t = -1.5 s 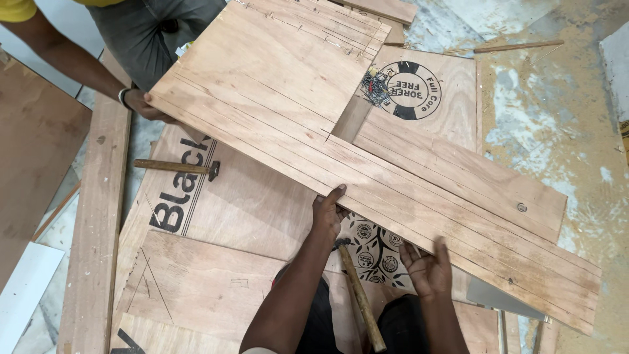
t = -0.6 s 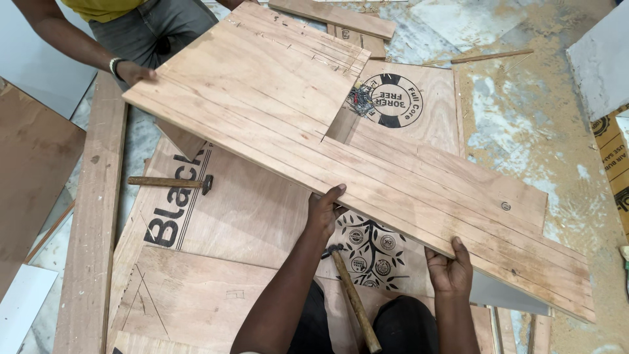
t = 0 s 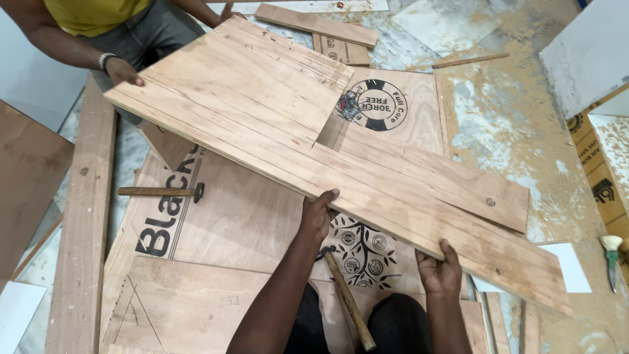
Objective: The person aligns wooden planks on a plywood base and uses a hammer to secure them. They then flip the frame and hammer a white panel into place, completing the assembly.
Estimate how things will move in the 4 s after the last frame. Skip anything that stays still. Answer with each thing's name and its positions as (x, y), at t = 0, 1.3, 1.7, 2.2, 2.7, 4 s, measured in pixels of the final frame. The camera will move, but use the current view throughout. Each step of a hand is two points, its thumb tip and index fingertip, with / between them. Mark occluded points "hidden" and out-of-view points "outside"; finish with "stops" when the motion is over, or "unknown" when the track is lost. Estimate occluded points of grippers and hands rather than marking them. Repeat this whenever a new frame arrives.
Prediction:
L-shaped plywood panel with one white face: (300, 148) (287, 152) (303, 162) (288, 151) (292, 163) (293, 163)
left hand: (336, 192)/(333, 183) (301, 196)/(310, 192) (297, 189)/(300, 181) (298, 195)/(301, 186) (303, 195)/(304, 185) (297, 195)/(303, 188)
right hand: (444, 241)/(439, 234) (439, 248)/(428, 239) (430, 247)/(418, 239) (434, 249)/(430, 243) (437, 252)/(432, 246) (439, 254)/(433, 247)

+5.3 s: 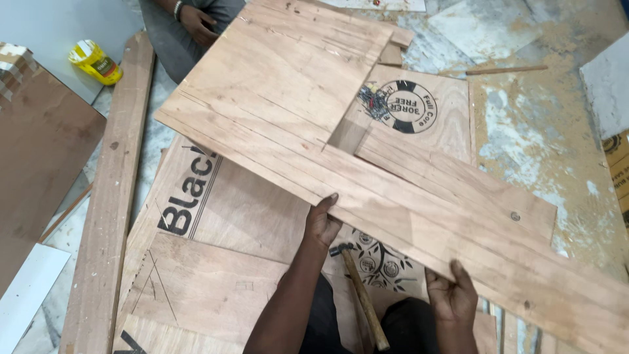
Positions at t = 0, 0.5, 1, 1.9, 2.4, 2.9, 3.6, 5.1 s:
L-shaped plywood panel with one white face: (314, 152) (315, 152) (317, 152) (307, 162) (290, 176) (267, 169) (262, 176) (231, 191)
left hand: (335, 195)/(333, 182) (337, 195)/(333, 181) (310, 179)/(323, 169) (300, 211)/(305, 202) (278, 232)/(287, 213) (262, 243)/(274, 213) (255, 243)/(263, 225) (278, 271)/(250, 229)
right hand: (456, 261)/(452, 252) (454, 270)/(457, 256) (491, 280)/(485, 271) (428, 239)/(434, 251) (415, 260)/(421, 278) (426, 266)/(429, 278) (414, 262)/(419, 271) (399, 275)/(403, 296)

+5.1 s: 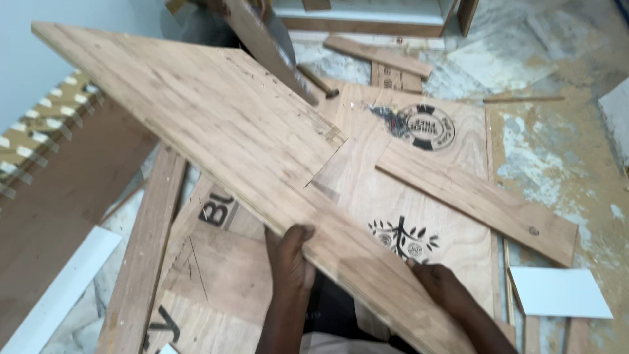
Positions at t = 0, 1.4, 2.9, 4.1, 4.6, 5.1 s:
L-shaped plywood panel with one white face: (270, 172) (319, 147) (341, 160) (351, 164) (332, 167) (335, 170)
ball-peen hammer with wooden handle: (347, 244) (347, 244) (347, 244) (384, 280) (463, 351) (465, 224)
left hand: (306, 233)/(284, 201) (385, 158)/(334, 157) (392, 142)/(389, 133) (387, 176)/(382, 144) (420, 175)/(420, 159) (427, 191)/(427, 178)
right hand: (411, 264)/(414, 289) (454, 281)/(464, 246) (434, 214)/(468, 202) (392, 309)/(394, 312) outside (469, 266)/(485, 255)

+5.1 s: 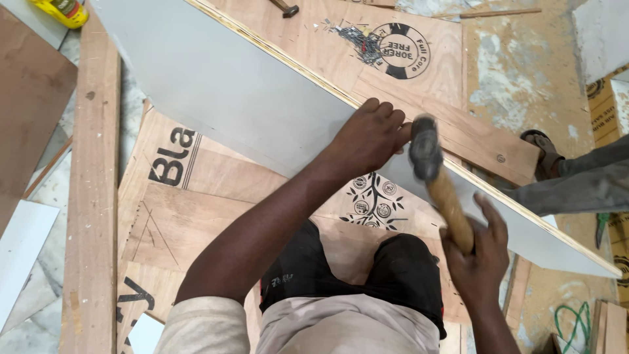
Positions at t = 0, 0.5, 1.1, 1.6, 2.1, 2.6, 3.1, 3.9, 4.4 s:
L-shaped plywood panel with one white face: (295, 123) (274, 111) (271, 96) (246, 106) (225, 126) (175, 137) (177, 184) (191, 220) (203, 229)
ball-peen hammer with wooden handle: (444, 195) (440, 62) (418, 67) (402, 70) (419, 153) (317, 187) (301, 198) (311, 222) (308, 226)
left hand: (402, 150)/(402, 135) (361, 118)/(366, 86) (206, 52)/(179, 17) (194, 107)/(152, 87) (186, 108)/(145, 101) (107, 95)/(58, 110) (91, 177)/(60, 208) (149, 242)/(120, 241) (198, 317)/(206, 326)
right hand: (443, 230)/(460, 219) (423, 133)/(439, 126) (426, 81)/(434, 72) (405, 103)/(410, 98) (417, 175)/(417, 171) (314, 208)/(318, 207) (299, 218)/(304, 213) (313, 240)/(319, 238) (308, 242)/(313, 239)

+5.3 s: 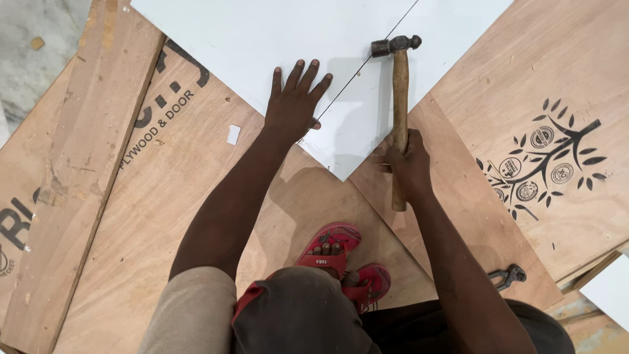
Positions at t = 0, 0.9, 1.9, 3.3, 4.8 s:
L-shaped plywood panel with one white face: (324, 44) (247, 57) stops
ball-peen hammer with wooden handle: (400, 116) (377, 210) (356, 208) (360, 169) (387, 80)
left hand: (316, 128)/(329, 76) (299, 124)/(319, 56) (298, 96)/(323, 47) (300, 97)/(320, 30) (271, 88)/(282, 45)
right hand: (391, 146)/(395, 137) (395, 213)/(394, 202) (362, 220)/(370, 207) (372, 193)/(380, 192) (381, 94)/(383, 107)

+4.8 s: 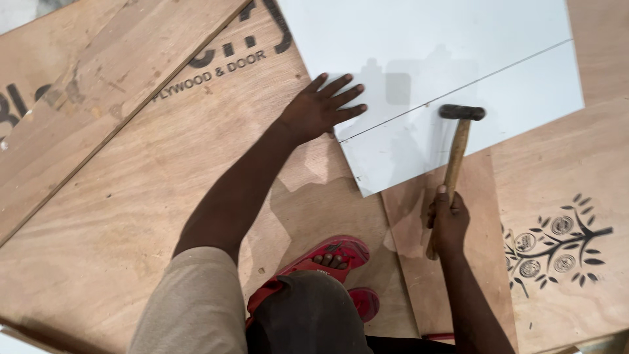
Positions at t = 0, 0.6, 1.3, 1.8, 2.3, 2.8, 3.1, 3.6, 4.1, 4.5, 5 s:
L-shaped plywood panel with one white face: (432, 69) (432, 69) (460, 1) (477, 36) (477, 48) (480, 50) (471, 54) (470, 62) (465, 57) (459, 9) (459, 9)
ball-peen hammer with wooden handle: (450, 177) (467, 137) (486, 143) (495, 139) (496, 147) (494, 148) (492, 151) (493, 148) (487, 150) (445, 176) (421, 180)
left hand: (332, 139)/(367, 108) (352, 83)/(379, 58) (338, 35)/outside (375, 56)/outside (364, 75)/(343, 63) (377, 101)/(370, 101) (374, 132)/(381, 138) (374, 136)/(379, 143) (376, 137)/(378, 141) (380, 98)/(411, 59) (385, 96)/(425, 61)
right hand: (442, 187)/(434, 198) (457, 151)/(452, 167) (456, 153)/(461, 161) (462, 151)/(467, 158) (466, 160)/(470, 165) (466, 160)/(470, 163) (465, 161)/(469, 164) (465, 160)/(468, 165) (461, 162)/(465, 167) (431, 193)/(428, 200) (407, 197)/(404, 205)

